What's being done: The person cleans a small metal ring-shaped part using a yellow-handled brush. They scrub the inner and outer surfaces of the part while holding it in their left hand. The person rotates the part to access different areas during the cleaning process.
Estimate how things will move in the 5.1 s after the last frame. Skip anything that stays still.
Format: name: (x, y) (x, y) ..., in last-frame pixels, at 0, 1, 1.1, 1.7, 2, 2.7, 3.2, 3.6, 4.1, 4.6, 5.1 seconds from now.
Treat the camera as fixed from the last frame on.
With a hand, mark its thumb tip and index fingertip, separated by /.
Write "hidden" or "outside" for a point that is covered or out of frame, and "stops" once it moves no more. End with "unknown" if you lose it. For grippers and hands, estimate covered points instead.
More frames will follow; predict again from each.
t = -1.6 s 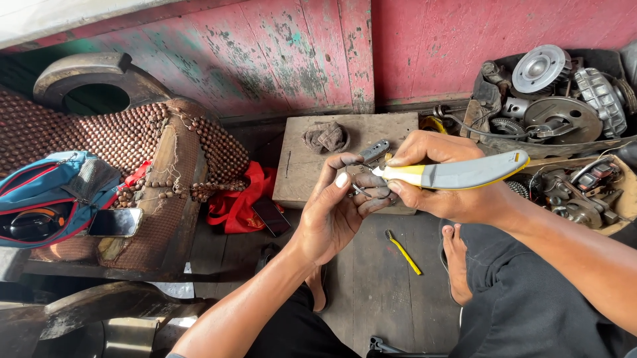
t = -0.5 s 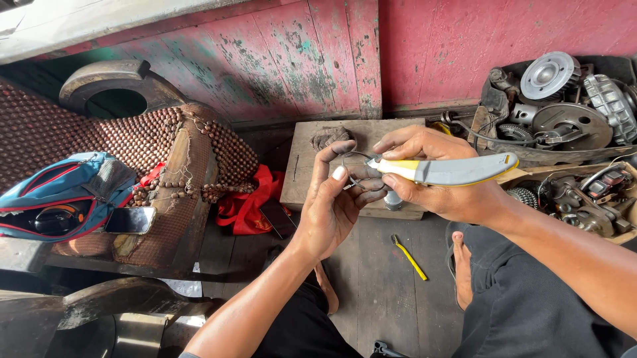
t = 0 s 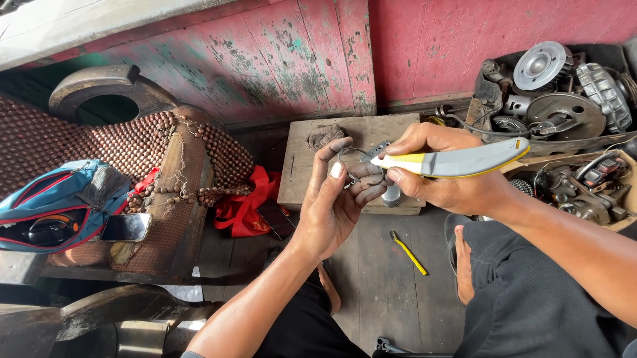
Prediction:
yellow and gray utility knife: (451, 163) (456, 158) (456, 157) (457, 158) (454, 155) (460, 152) (451, 159) (457, 152) (449, 156) stops
left hand: (340, 170)/(347, 143) (349, 171)/(356, 152) (349, 171)/(357, 153) (348, 168)/(359, 151) (347, 167)/(359, 155) (343, 169)/(359, 155) (342, 169)/(360, 159) (341, 167)/(360, 156) (342, 168)/(360, 158) (343, 169)/(362, 161) (341, 169)/(359, 163)

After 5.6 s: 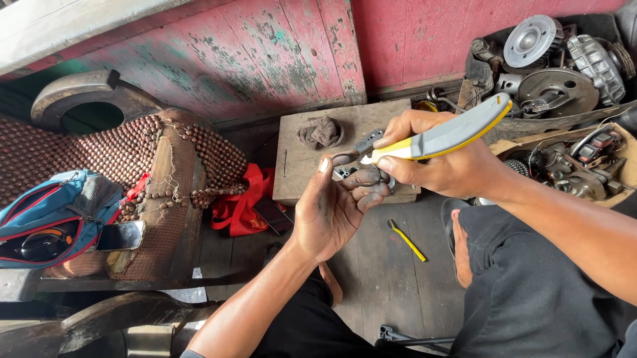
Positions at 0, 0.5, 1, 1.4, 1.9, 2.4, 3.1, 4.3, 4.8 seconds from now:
yellow and gray utility knife: (440, 140) (438, 146) (433, 147) (432, 148) (436, 152) stops
left hand: (328, 165)/(351, 155) (328, 164)/(346, 150) (328, 160)/(347, 148) (320, 155)/(337, 138) (367, 180)/(339, 137) (372, 187)/(334, 145) (371, 188)/(336, 149) (373, 184)/(334, 147) (372, 182)/(333, 152)

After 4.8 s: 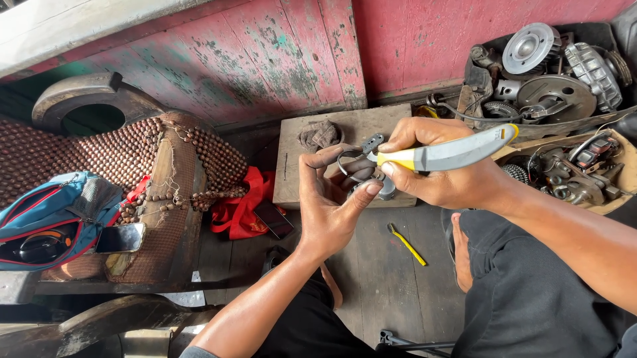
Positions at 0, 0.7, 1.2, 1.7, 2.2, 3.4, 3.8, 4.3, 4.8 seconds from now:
left hand: (376, 185)/(337, 155) (375, 188)/(336, 156) (371, 186)/(333, 156) (371, 187)/(333, 157) (375, 190)/(336, 155) (380, 184)/(338, 147) (385, 185)/(337, 139) (382, 183)/(337, 142) (378, 184)/(334, 150)
right hand: (385, 160)/(386, 153) (384, 163)/(385, 153) (383, 163)/(384, 152) (382, 163)/(383, 152) (385, 164)/(386, 152) (386, 158)/(385, 146) stops

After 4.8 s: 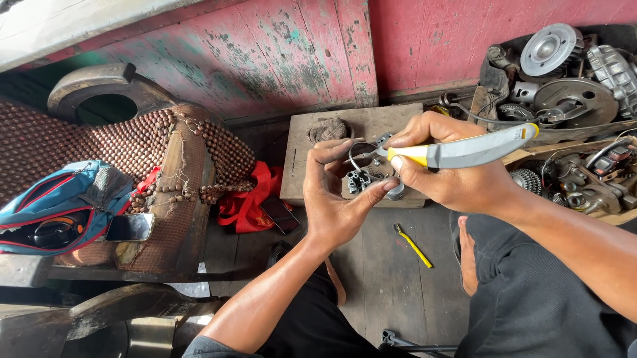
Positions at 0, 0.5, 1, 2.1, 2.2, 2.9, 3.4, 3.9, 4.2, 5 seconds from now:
yellow and gray utility knife: (460, 152) (459, 153) (458, 156) (420, 154) (417, 154) (405, 154) (408, 151) (428, 143) (438, 143) (470, 144)
thin metal ring: (369, 162) (369, 165) (369, 168) (338, 175) (335, 176) (324, 179) (327, 169) (344, 161) (355, 160) (378, 155)
left hand: (390, 184)/(346, 148) (387, 187)/(346, 153) (390, 190)/(348, 157) (357, 193)/(321, 163) (353, 194)/(319, 163) (350, 203)/(304, 161) (353, 187)/(310, 155) (369, 181)/(328, 144) (379, 181)/(335, 143) (404, 179)/(361, 140)
right hand: (398, 157)/(397, 145) (397, 158)/(397, 147) (397, 160)/(398, 153) (364, 167)/(363, 157) (361, 169)/(361, 159) (354, 167)/(351, 158) (359, 165)/(356, 154) (375, 152)/(374, 141) (383, 151)/(382, 141) (410, 150)/(411, 141)

